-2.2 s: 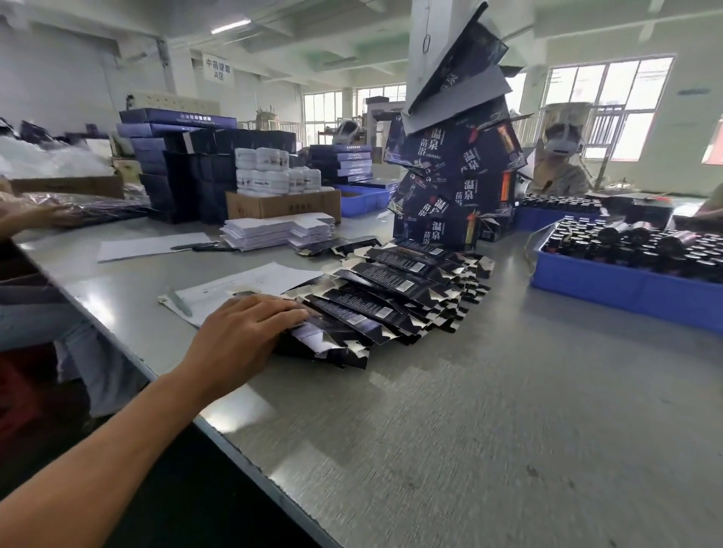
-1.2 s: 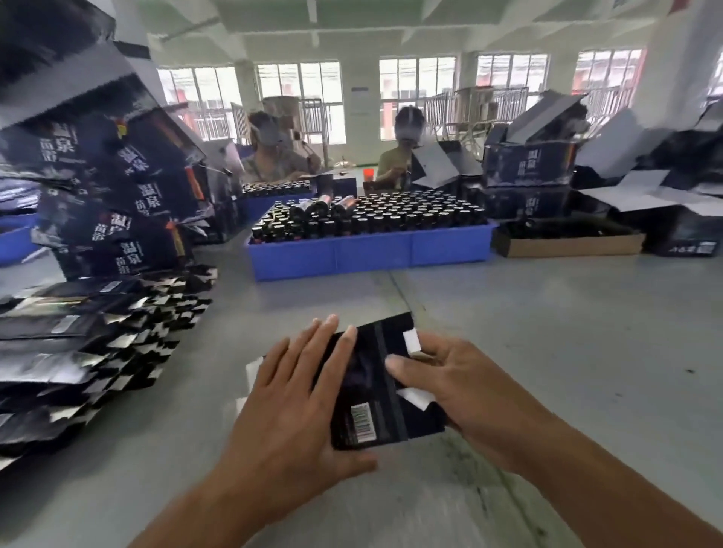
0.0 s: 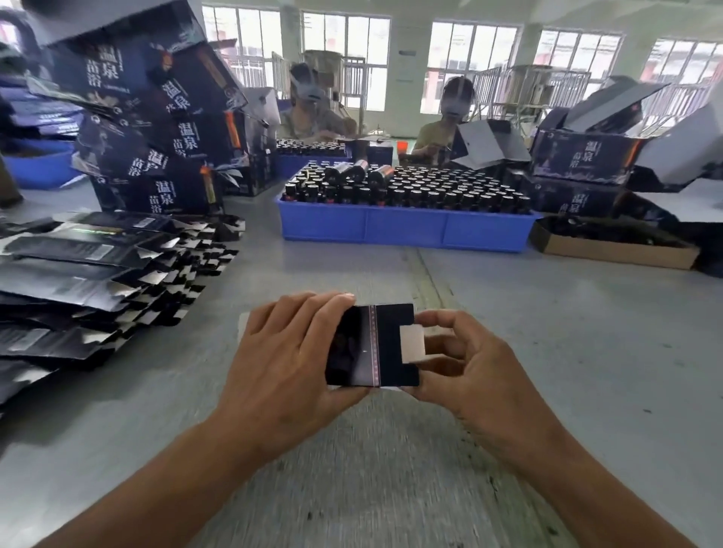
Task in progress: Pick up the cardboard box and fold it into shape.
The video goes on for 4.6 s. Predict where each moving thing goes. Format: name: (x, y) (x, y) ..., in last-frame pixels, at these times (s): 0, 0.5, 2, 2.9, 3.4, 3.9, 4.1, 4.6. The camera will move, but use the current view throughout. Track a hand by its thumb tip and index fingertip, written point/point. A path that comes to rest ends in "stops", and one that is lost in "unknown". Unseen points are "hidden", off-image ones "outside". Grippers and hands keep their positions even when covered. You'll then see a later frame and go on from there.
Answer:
small black cardboard box: (350, 345) (360, 346) (359, 337) (356, 335) (357, 330) (371, 349) (375, 352) (380, 355)
left hand: (378, 383)/(345, 300) (380, 391)/(360, 288) (371, 377)/(384, 322) (365, 376)/(386, 314) (371, 371)/(383, 320) (379, 386)/(379, 284) (379, 387)/(381, 291) (385, 395)/(390, 300)
right hand: (391, 380)/(409, 323) (404, 347)/(397, 331) (415, 343)/(409, 298) (395, 365)/(395, 309) (408, 366)/(410, 294) (402, 351)/(408, 321) (402, 352)/(405, 328) (399, 356)/(407, 339)

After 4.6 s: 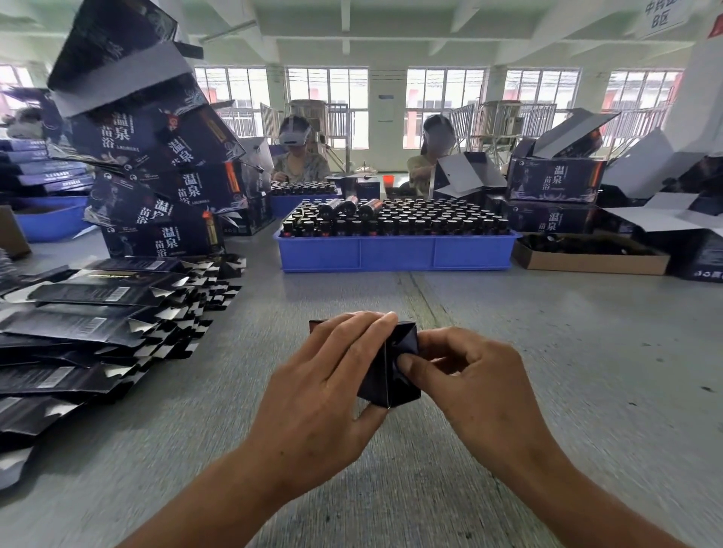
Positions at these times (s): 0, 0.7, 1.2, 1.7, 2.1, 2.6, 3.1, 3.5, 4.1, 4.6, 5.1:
small black cardboard box: (382, 362) (363, 335) (376, 359) (386, 365) (387, 369) (390, 374) (389, 376) stops
left hand: (389, 398)/(386, 312) (379, 391)/(401, 314) (351, 327)/(328, 288) (372, 357)/(360, 292) (369, 353)/(371, 303) (360, 338)/(379, 314) (360, 335)/(381, 311) (359, 334)/(371, 315) (357, 330)/(367, 301) (366, 330)/(379, 307) (365, 338)/(371, 313)
right hand: (398, 362)/(404, 344) (404, 352)/(419, 315) (377, 402)/(377, 364) (425, 341)/(428, 301) (419, 338)/(408, 298) (434, 329)/(415, 307) (437, 314)/(420, 302) (436, 322)/(415, 302) (431, 325)/(415, 312) (430, 331)/(414, 320) (425, 336)/(412, 319)

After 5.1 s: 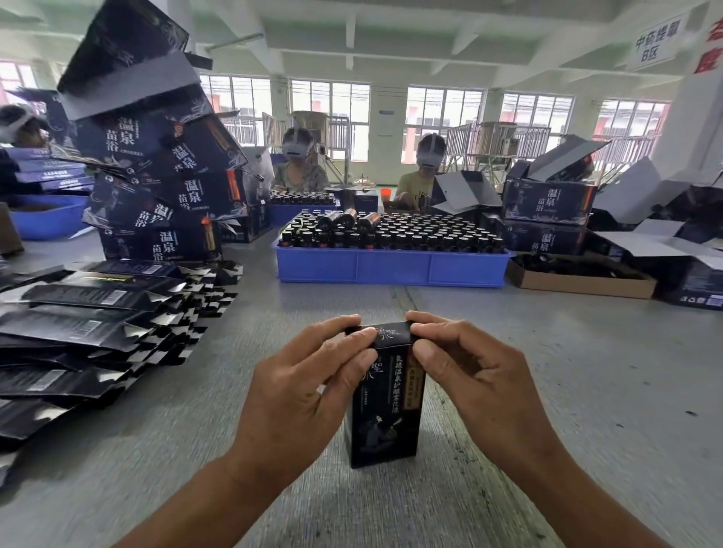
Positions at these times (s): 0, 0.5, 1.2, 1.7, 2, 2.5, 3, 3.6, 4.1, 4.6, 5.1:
small black cardboard box: (385, 395) (349, 358) (520, 336) (548, 322) (565, 313) (591, 300) stops
small black cardboard box: hidden hidden hidden hidden hidden hidden outside outside (8, 458) (206, 418) (403, 378)
left hand: (363, 352)/(370, 328) (326, 337)/(314, 305) (362, 391)/(358, 362) unknown
right hand: (422, 352)/(409, 335) (360, 417)/(379, 358) (529, 356)/(546, 349) unknown

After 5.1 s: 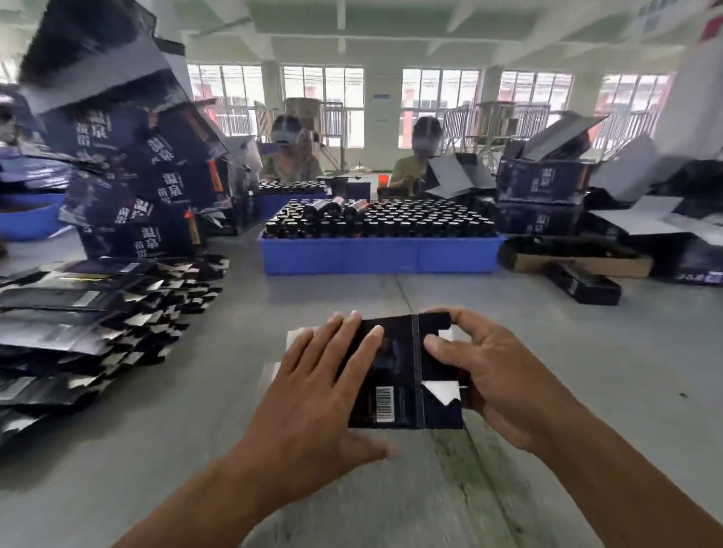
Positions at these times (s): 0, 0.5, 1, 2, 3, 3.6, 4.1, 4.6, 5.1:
small black cardboard box: (378, 373) (348, 368) (344, 370) (339, 362) (327, 360) (339, 365) (332, 359) (345, 370) (352, 372)
left hand: (400, 451)/(377, 321) (369, 427)/(326, 315) (369, 409)/(333, 331) (350, 407)/(357, 338) (331, 399)/(347, 340) (346, 409)/(361, 355) (345, 405)/(354, 350) (356, 416)/(343, 320) (365, 420)/(351, 324)
right hand: (425, 339)/(415, 323) (416, 338)/(399, 341) (396, 362)/(386, 334) (390, 367)/(393, 316) (348, 425)/(357, 329) (375, 384)/(373, 342) (381, 369)/(362, 331) (377, 373)/(372, 353) (376, 369)/(374, 358)

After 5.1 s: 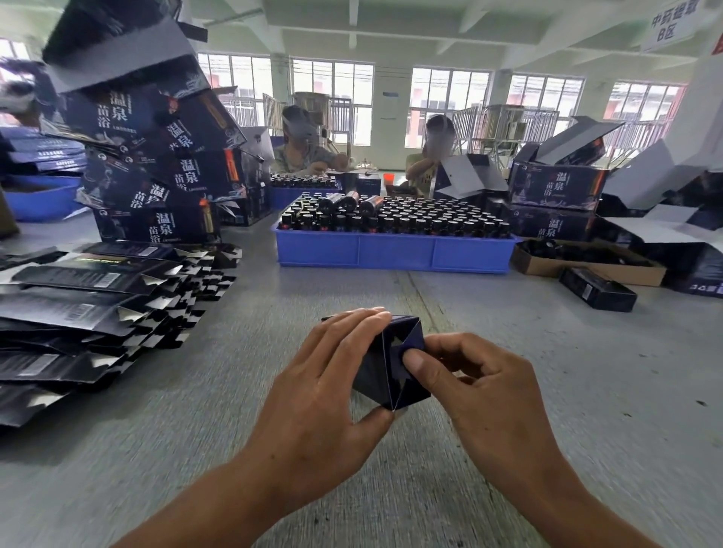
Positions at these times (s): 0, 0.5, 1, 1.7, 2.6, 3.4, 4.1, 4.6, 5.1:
small black cardboard box: (384, 362) (384, 361) (396, 320) (382, 373) (380, 381) (386, 375) (390, 378) stops
left hand: (394, 410)/(385, 313) (396, 407)/(384, 310) (366, 361)/(358, 289) (380, 364)/(350, 299) (357, 331)/(366, 314) (361, 334)/(372, 322) (367, 335)/(372, 318) (356, 334)/(369, 326) (360, 339)/(370, 294)
right hand: (408, 360)/(407, 348) (413, 360)/(407, 347) (412, 379)/(419, 326) (421, 357)/(425, 318) (433, 344)/(409, 310) (433, 347)/(416, 312) (425, 340)/(419, 301) (430, 337)/(427, 317) (435, 339)/(421, 312)

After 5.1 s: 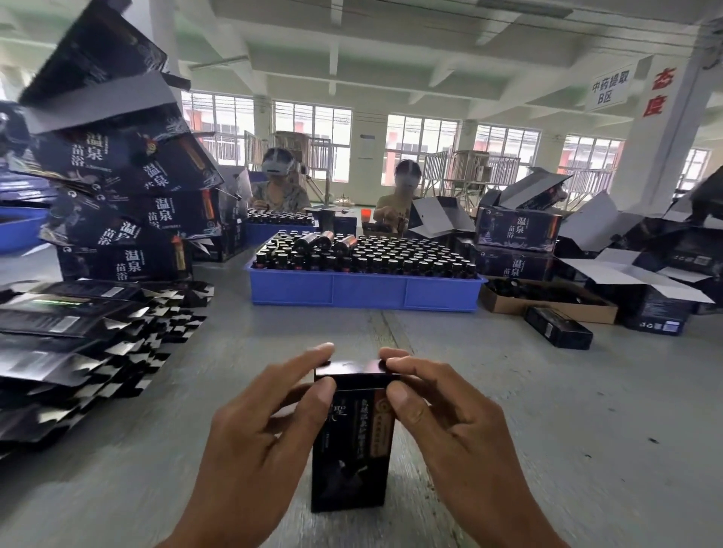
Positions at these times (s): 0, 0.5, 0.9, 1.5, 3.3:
small black cardboard box: (352, 437) (350, 438) (352, 436) (355, 432) (524, 361)
left hand: (325, 393)/(336, 348) (322, 397)/(337, 368) (323, 394)/(337, 373) (339, 410)/(345, 368) (332, 465)/(333, 429)
right hand: (397, 392)/(385, 364) (391, 388)/(380, 377) (397, 385)/(384, 371) (397, 381)/(386, 372) (520, 381)/(545, 367)

